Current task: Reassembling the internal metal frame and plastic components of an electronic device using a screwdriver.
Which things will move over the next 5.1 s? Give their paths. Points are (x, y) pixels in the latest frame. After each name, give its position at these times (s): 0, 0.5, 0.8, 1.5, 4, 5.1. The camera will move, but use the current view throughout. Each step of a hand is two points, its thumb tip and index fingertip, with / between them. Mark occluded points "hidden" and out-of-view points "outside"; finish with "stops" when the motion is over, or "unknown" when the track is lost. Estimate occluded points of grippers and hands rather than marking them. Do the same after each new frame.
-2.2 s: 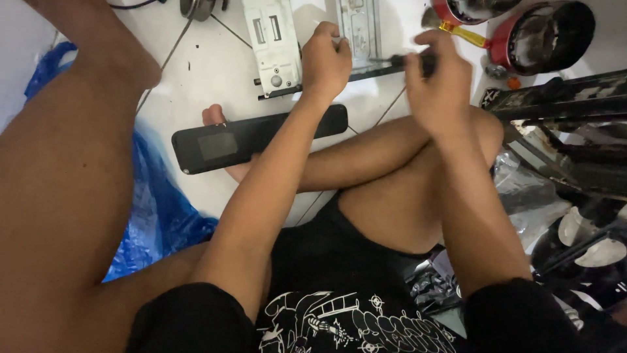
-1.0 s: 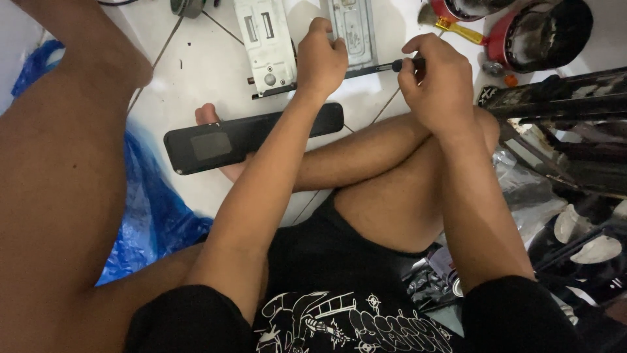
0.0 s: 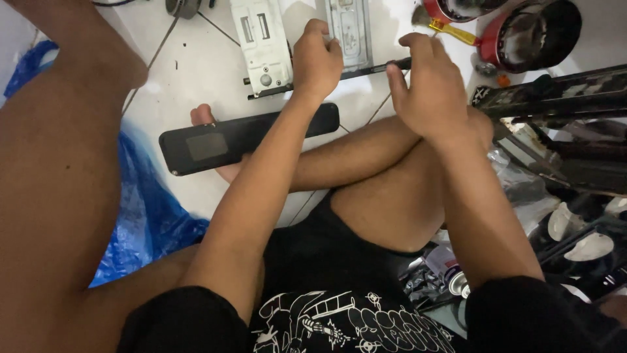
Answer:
black-handled screwdriver: (402, 64) (395, 67) (391, 66) (445, 47) hidden outside
long black side panel: (248, 138) (248, 138) (248, 138) (248, 138) hidden outside
metal frame with two plates and black rail: (341, 37) (339, 38) (335, 36) outside stops
left hand: (332, 43)/(327, 31) (332, 43)/(327, 31) (329, 43)/(324, 31) (331, 33)/(315, 1) unknown
right hand: (397, 65)/(404, 45) (396, 67)/(399, 58) (395, 63)/(400, 61) (467, 47)/(475, 28) outside outside

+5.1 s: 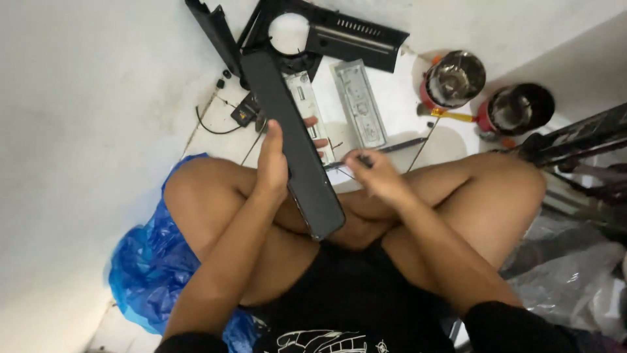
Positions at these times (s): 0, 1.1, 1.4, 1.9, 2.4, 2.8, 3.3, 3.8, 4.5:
black-handled screwdriver: (362, 160) (412, 148) (374, 162) (395, 148) (394, 156) (394, 158) (392, 159) (407, 151) (405, 164)
long black side panel: (293, 145) (420, 81) (341, 87) (225, 90) (226, 99) (234, 104) (240, 106) (247, 108) (374, 145)
left hand: (266, 117)/(297, 117) (316, 158)/(320, 147) (331, 176)/(326, 144) (266, 139)/(270, 134) (267, 135)/(263, 126) (269, 136)/(265, 129) (271, 140)/(270, 133) (272, 143)/(276, 139) (322, 181)/(333, 163)
right hand: (349, 161)/(347, 160) (399, 140)/(400, 136) (360, 158)/(359, 153) (388, 149)/(387, 143) (383, 161)/(387, 155) (383, 161)/(385, 158) (382, 162)/(386, 156) (401, 152)/(401, 137) (394, 155)/(387, 149)

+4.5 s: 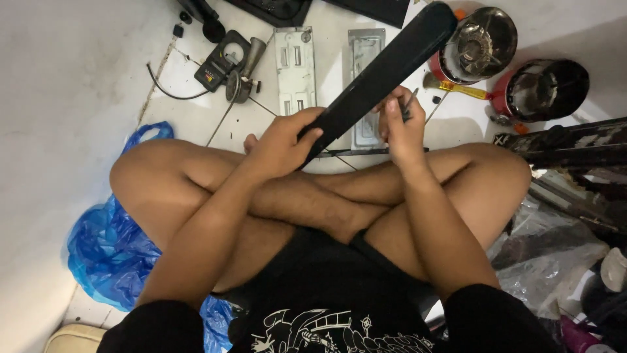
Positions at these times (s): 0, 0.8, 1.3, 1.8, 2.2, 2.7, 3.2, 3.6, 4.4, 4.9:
black-handled screwdriver: (407, 108) (429, 106) (411, 96) (396, 94) (391, 95) (393, 98) (396, 98) (393, 99) (394, 99) (403, 97)
long black side panel: (374, 83) (399, 98) outside (336, 3) (345, 7) (343, 20) (344, 24) (344, 22) (346, 21) (349, 23)
metal frame with two plates and black rail: (358, 69) (358, 69) (358, 69) (345, 67) (340, 58) (341, 72) (347, 85) (353, 89) stops
left hand: (318, 130)/(329, 110) (333, 154)/(339, 116) (266, 15)/outside (271, 13)/outside (285, 19)/(290, 1) (293, 26)/(288, 14) (269, 16)/(260, 13) (282, 31)/(270, 14) (278, 34)/(278, 20) (279, 27)/(286, 23)
right hand: (394, 98)/(386, 93) (420, 92)/(411, 88) (400, 90)/(397, 77) (383, 94)/(384, 84) (374, 96)/(378, 87) (376, 99)/(377, 90) (380, 99)/(378, 93) (379, 102)/(385, 90) (380, 103)/(381, 87) (388, 98)/(390, 85)

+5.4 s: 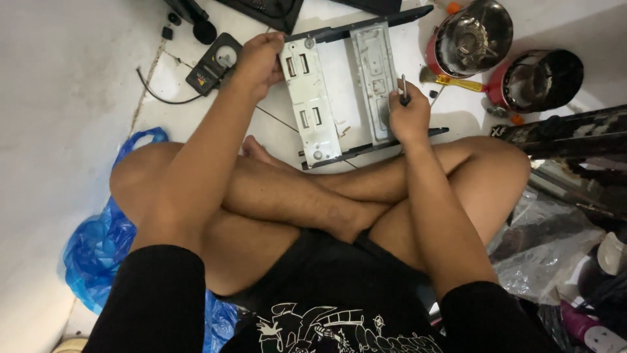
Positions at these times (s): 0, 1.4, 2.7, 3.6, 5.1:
black-handled screwdriver: (405, 94) hidden (411, 32) (408, 30) (387, 56)
long black side panel: (355, 26) (365, 36) (363, 30) stops
metal frame with two plates and black rail: (367, 90) (377, 98) (381, 93) (380, 89) (375, 93)
left hand: (281, 42)/(287, 37) (284, 54)/(300, 49) (292, 49)/(303, 41) (291, 49)/(304, 41) (288, 54)/(302, 46)
right hand: (395, 95)/(400, 84) (391, 43)/(386, 9) (397, 26)/(398, 16) (396, 25)/(394, 14) (374, 47)/(376, 21)

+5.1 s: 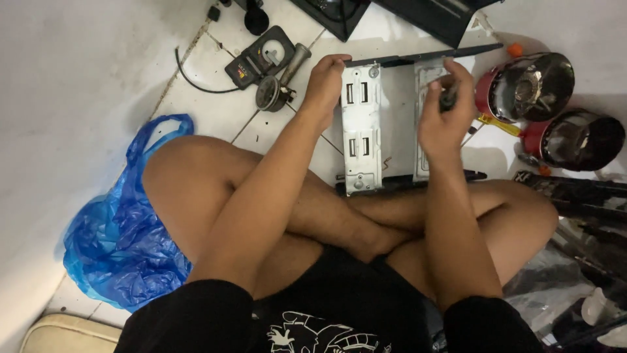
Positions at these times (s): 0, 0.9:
black-handled screwdriver: (448, 98) (460, 120)
right hand: (435, 84)/(446, 61) (445, 116)/(451, 115)

